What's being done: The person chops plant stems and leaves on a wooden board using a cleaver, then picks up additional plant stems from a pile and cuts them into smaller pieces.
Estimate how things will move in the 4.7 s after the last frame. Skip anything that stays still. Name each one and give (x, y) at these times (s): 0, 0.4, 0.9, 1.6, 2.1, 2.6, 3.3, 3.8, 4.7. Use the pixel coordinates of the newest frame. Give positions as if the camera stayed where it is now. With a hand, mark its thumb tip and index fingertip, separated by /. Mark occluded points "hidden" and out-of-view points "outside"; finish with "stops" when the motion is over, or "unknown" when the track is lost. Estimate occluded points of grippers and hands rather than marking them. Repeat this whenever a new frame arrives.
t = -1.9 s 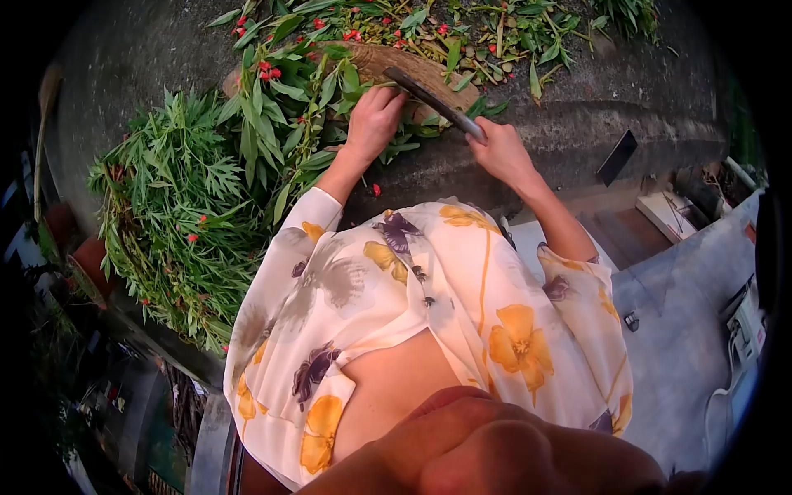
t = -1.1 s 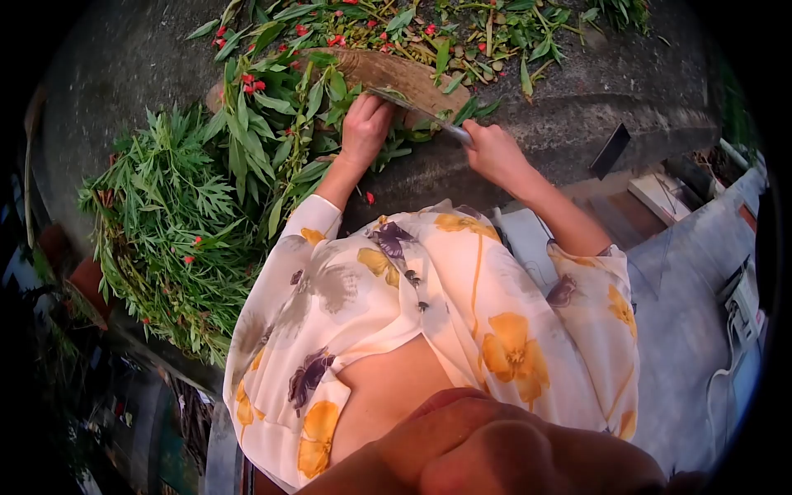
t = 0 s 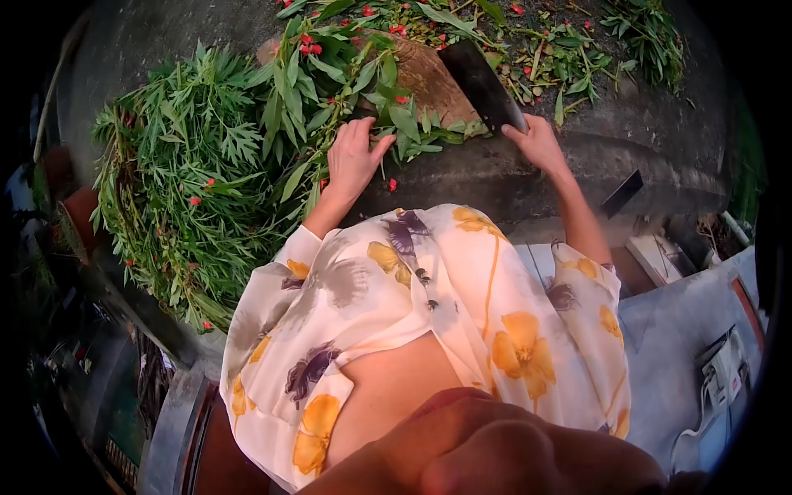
cleaver with dark blade: (483, 89) (466, 103) (528, 103) (472, 95) (455, 100) (439, 82) (454, 119) (457, 110) (465, 85)
long leafy plant stem: (333, 119) (333, 119) (333, 119) (342, 110) (341, 117) (333, 122) (335, 129) (329, 123) (332, 102)
left hand: (386, 135)/(372, 117) (393, 129)/(387, 118) (427, 107)/(414, 64) (383, 83)/(373, 66) (393, 97)/(386, 91) (385, 99)/(383, 91) (396, 106)/(392, 97) (376, 101)/(372, 95) (342, 103)/(338, 96)
right hand: (502, 123)/(516, 132) (487, 141)/(499, 146) (522, 143)/(527, 155) (502, 137)/(509, 139) (498, 133)/(499, 126) (484, 112)/(489, 109) (488, 157)/(493, 153) (486, 152)/(492, 152) (495, 119)/(508, 124)

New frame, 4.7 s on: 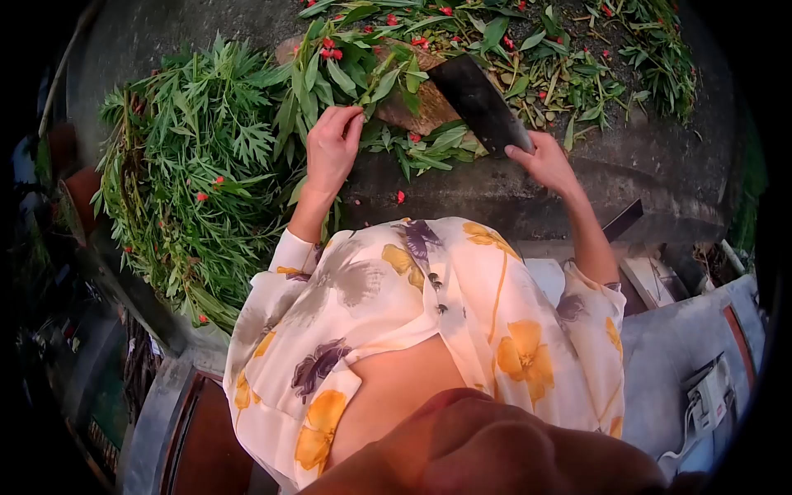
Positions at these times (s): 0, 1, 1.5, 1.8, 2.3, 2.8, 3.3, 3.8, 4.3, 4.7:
cleaver with dark blade: (483, 106) (455, 99) (462, 104) (453, 103) (450, 108) (445, 108) (485, 112) (496, 113) (500, 115) (459, 132)
long leafy plant stem: (353, 114) (348, 154) (348, 154) (348, 154) (348, 154) (348, 154) (394, 123) (390, 147) (400, 123) (394, 127)
left hand: (361, 114)/(358, 106) (360, 61)/(363, 55) (298, 302)/(297, 292) (365, 147)/(359, 136) (316, 174)/(319, 171) (341, 149)/(333, 139) (389, 138)/(375, 118) (458, 220)/(459, 205) (401, 131)/(390, 125) (393, 133)/(383, 136)
right hand: (508, 144)/(521, 149) (462, 141)/(468, 144) (469, 142)/(477, 147) (466, 145)/(474, 148) (462, 149)/(470, 148) (466, 148)/(474, 147) (492, 154)/(495, 158) (495, 156)/(500, 161) (500, 159)/(508, 167) (486, 166)/(493, 165)

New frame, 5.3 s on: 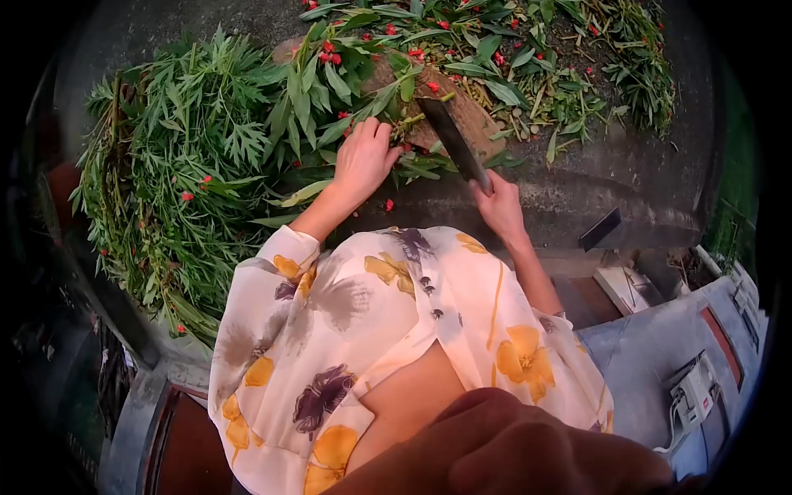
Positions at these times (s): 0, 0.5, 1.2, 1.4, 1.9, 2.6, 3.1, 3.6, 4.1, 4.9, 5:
cleaver with dark blade: (455, 142) (451, 144) (461, 119) (475, 133) (454, 146) (439, 128) (456, 132) (439, 143) (443, 141) (428, 132) (429, 130)
long leafy plant stem: (394, 131) (391, 133) (393, 129) (409, 113) (392, 132) (392, 133) (396, 136) (380, 134) (382, 125) (354, 134) (348, 131)
left hand: (396, 146)/(387, 130) (389, 137)/(383, 134) (399, 135)/(392, 129) (421, 119)/(412, 108) (388, 139)/(381, 132) (389, 139)/(384, 134) (393, 130)/(390, 122) (383, 137)/(376, 124) (382, 125)/(375, 122) (350, 142)/(341, 138) (343, 143)/(331, 134)
right hand: (473, 179)/(482, 183) (475, 174)/(478, 167) (475, 161)/(483, 162) (490, 174)/(496, 176) (479, 183)/(481, 171) (472, 166)/(474, 159) (479, 170)/(483, 165) (469, 179)/(471, 172) (476, 176)/(477, 169) (470, 166)/(470, 159) (472, 168)/(472, 160)

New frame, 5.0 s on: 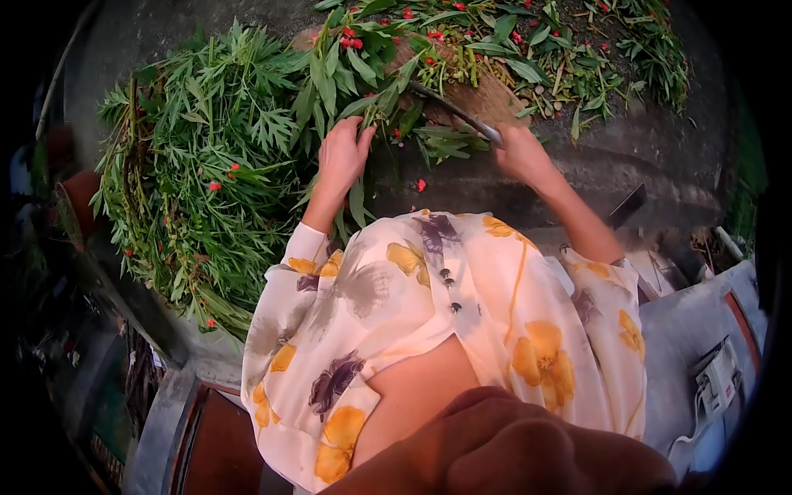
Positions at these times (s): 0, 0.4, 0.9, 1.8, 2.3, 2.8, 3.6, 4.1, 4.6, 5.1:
cleaver with dark blade: (455, 110) (520, 123) (511, 114) (487, 122) (483, 125) (481, 122) (495, 111) (481, 122) (494, 110) (485, 113)
bunch of short green stem pieces: (455, 67) (468, 62) (436, 73) (453, 106) (449, 106) (445, 97) (457, 102) stops
left hand: (371, 126)/(358, 118) (480, 74)/(466, 58) (435, 77)/(444, 68) (454, 110)/(457, 105) (452, 110)/(454, 104) (452, 109)/(454, 103) (453, 106)/(457, 100) stops
right hand: (501, 146)/(500, 138) (529, 165)/(534, 170) (524, 150)/(528, 155) (520, 153)/(522, 147) (522, 159)/(525, 152) (525, 158)/(525, 150) (520, 147)/(526, 148) (521, 158)/(521, 154) (515, 150)/(520, 151) (511, 154)/(514, 153)

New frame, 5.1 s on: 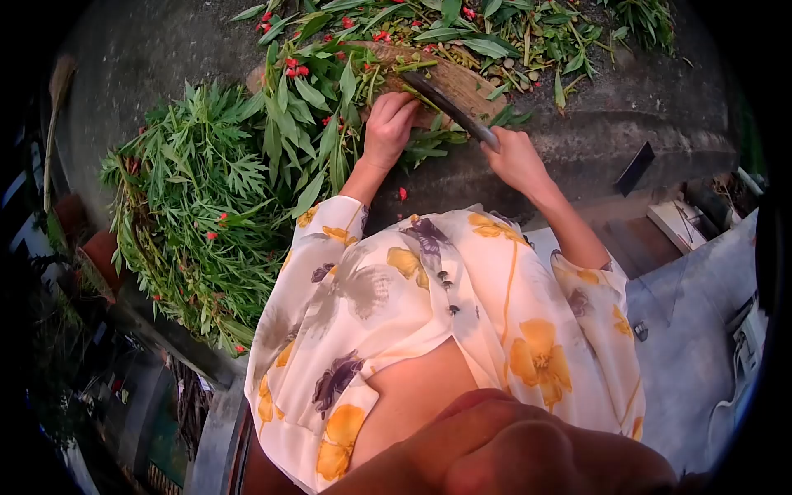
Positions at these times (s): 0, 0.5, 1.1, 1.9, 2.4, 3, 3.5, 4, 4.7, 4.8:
cleaver with dark blade: (448, 106) (438, 113) (448, 95) (466, 103) (470, 90) (445, 113) (443, 114) (446, 112) (463, 69) (461, 73)
bunch of short green stem pieces: (418, 97) (413, 92) (416, 96) (405, 33) (423, 99) (421, 98) (420, 98) (419, 99) (429, 107) (431, 103)
left hand: (410, 107)/(415, 98) (411, 107)/(415, 101) (415, 105)/(418, 97) (405, 31)/(405, 20) (412, 106)/(418, 92) (416, 108)/(419, 102) (415, 108)/(419, 102) (414, 107)/(418, 101) (417, 104)/(419, 97) (420, 101)/(425, 90)
right hand: (484, 144)/(490, 141) (489, 144)/(491, 137) (481, 134)/(484, 132) (499, 141)/(506, 140) (495, 132)/(505, 134) (484, 142)/(486, 136) (485, 142)/(487, 138) (488, 139)/(487, 134) (481, 112)/(493, 118) (483, 115)/(496, 120)

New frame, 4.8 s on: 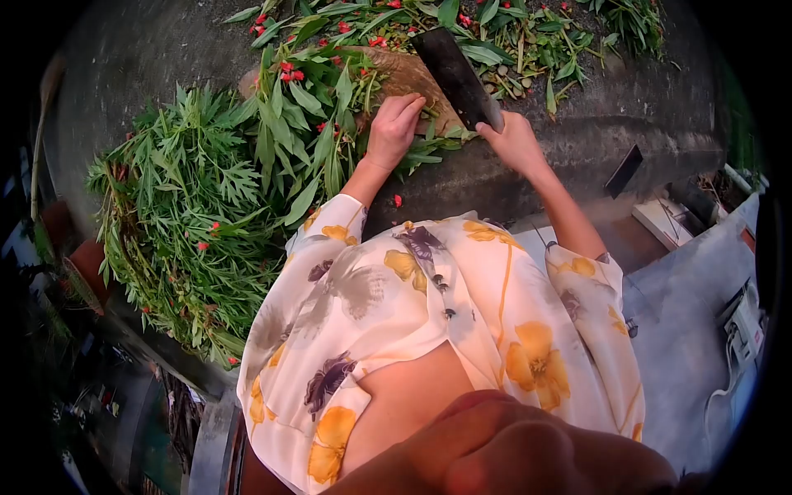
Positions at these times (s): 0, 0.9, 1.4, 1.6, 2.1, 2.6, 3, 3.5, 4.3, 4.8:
cleaver with dark blade: (458, 80) (436, 110) (460, 82) (443, 112) (468, 85) (462, 93) (430, 113) (431, 116) (431, 122) (427, 129)
small sprig with green buds: hidden hidden (368, 85) (368, 85) (366, 86) (413, 117) (419, 127) (414, 123) (409, 119) (406, 116)
left hand: (416, 107)/(422, 97) (412, 115)/(418, 107) (413, 116)/(416, 107) (374, 122)/(372, 111) (355, 94)/(348, 85) (390, 114)/(404, 98) (412, 130)/(417, 120) (405, 123)/(408, 115) stops
right hand: (480, 122)/(492, 127) (480, 144)/(481, 139) (474, 126)/(484, 127) (477, 147)/(491, 146) (490, 124)/(502, 130) (485, 127)/(497, 133) (468, 149)/(473, 147) (467, 152)/(470, 148) (467, 152)/(472, 147) (473, 159)/(479, 152)

